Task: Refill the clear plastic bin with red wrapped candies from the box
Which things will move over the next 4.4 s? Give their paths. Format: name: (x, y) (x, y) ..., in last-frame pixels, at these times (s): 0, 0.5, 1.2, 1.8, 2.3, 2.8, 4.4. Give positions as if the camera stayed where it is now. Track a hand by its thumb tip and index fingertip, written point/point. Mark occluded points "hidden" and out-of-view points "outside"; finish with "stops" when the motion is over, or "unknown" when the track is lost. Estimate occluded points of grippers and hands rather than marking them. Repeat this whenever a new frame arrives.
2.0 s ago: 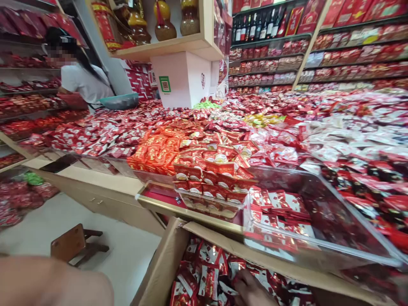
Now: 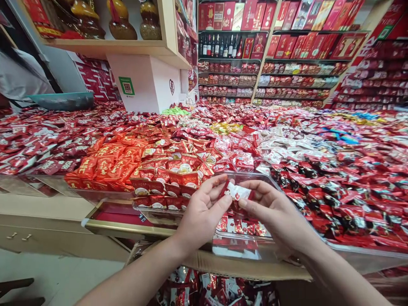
red and white wrapped candy: hidden hidden hidden hidden hidden (242, 298) (244, 200)
left hand: (231, 195)/(228, 177) (233, 210)/(234, 193) (234, 216)/(243, 206) (235, 225)/(248, 225) (235, 227)/(250, 227) (247, 238)/(256, 211) (246, 222)/(236, 203)
right hand: (244, 197)/(241, 186) (256, 217)/(246, 217) (253, 225)/(251, 224) unknown

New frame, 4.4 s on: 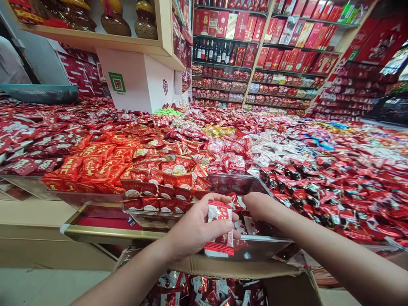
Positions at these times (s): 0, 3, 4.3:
red and white wrapped candy: (220, 228) (201, 232) hidden
left hand: (239, 222)/(229, 204) (196, 191)/(230, 192) (207, 212)/(219, 221)
right hand: (251, 212)/(245, 210) (230, 235)/(226, 205) (226, 241)/(221, 244)

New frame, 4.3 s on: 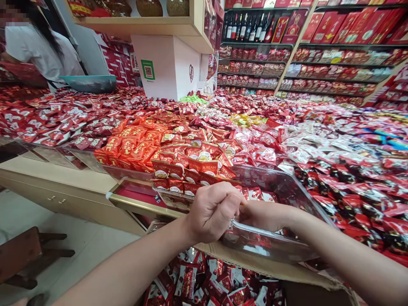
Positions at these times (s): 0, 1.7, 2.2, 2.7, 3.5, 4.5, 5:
red and white wrapped candy: hidden hidden hidden (274, 281) (277, 180) (251, 217) (248, 216)
red and white wrapped candy: hidden hidden hidden (249, 261) (230, 184) (235, 197) (239, 182)
left hand: (237, 197)/(248, 209) (237, 203)/(241, 212) (238, 202)/(240, 212) (279, 259)/(277, 193) (248, 193)/(242, 172) (246, 206)/(250, 183) (240, 186)/(230, 155)
right hand: (246, 231)/(241, 233) (229, 283)/(218, 272) unknown

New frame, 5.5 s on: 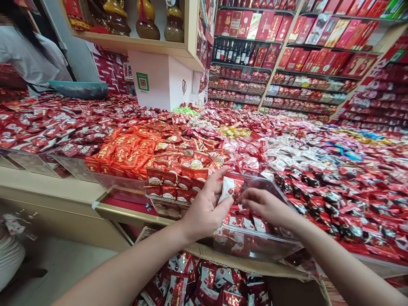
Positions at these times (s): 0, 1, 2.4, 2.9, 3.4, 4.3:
red and white wrapped candy: hidden hidden hidden hidden (250, 253) (255, 219)
left hand: (235, 199)/(227, 167) (227, 202)/(233, 187) (228, 205)/(236, 203) (228, 204)/(236, 201) (241, 229)/(257, 198) (255, 225)/(248, 204)
right hand: (242, 203)/(241, 205) (235, 193)/(240, 196) unknown

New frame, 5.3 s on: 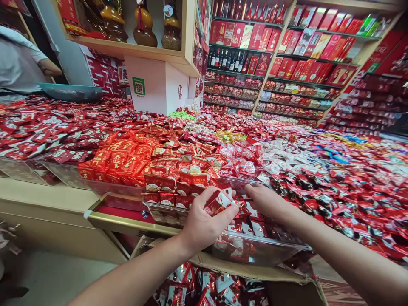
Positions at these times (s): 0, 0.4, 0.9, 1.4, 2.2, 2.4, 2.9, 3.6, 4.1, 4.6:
red and white wrapped candy: (220, 201) (216, 201) (237, 204) (243, 206) hidden hidden hidden hidden hidden hidden
red and white wrapped candy: hidden hidden hidden (230, 211) (232, 216) (233, 217) (233, 209) (247, 193) (245, 208) (225, 202)
left hand: (238, 206)/(233, 200) (232, 204)/(231, 198) (231, 200)/(240, 193) (244, 208)/(238, 198) (241, 210)/(240, 202) (241, 214)/(242, 205) (242, 221)/(237, 190) (239, 200)/(233, 185) (245, 214)/(237, 195) (262, 268)/(263, 267)
right hand: (252, 197)/(247, 197) (252, 215)/(247, 210) (244, 210)/(242, 205) (258, 218)/(251, 207) (263, 192)/(259, 192) (262, 193)/(257, 197) (260, 208)/(256, 211) (252, 200)/(252, 194) (255, 227)/(250, 220) (235, 206)/(231, 201)

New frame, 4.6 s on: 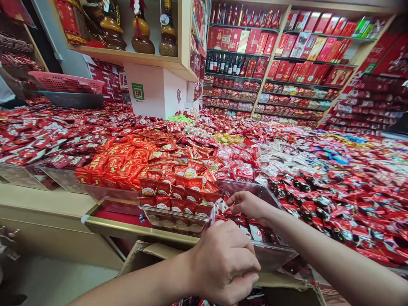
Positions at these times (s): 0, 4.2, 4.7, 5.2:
red and white wrapped candy: hidden (225, 271) (227, 282) (229, 293)
left hand: (258, 274)/(259, 273) (234, 283)/(236, 262) unknown

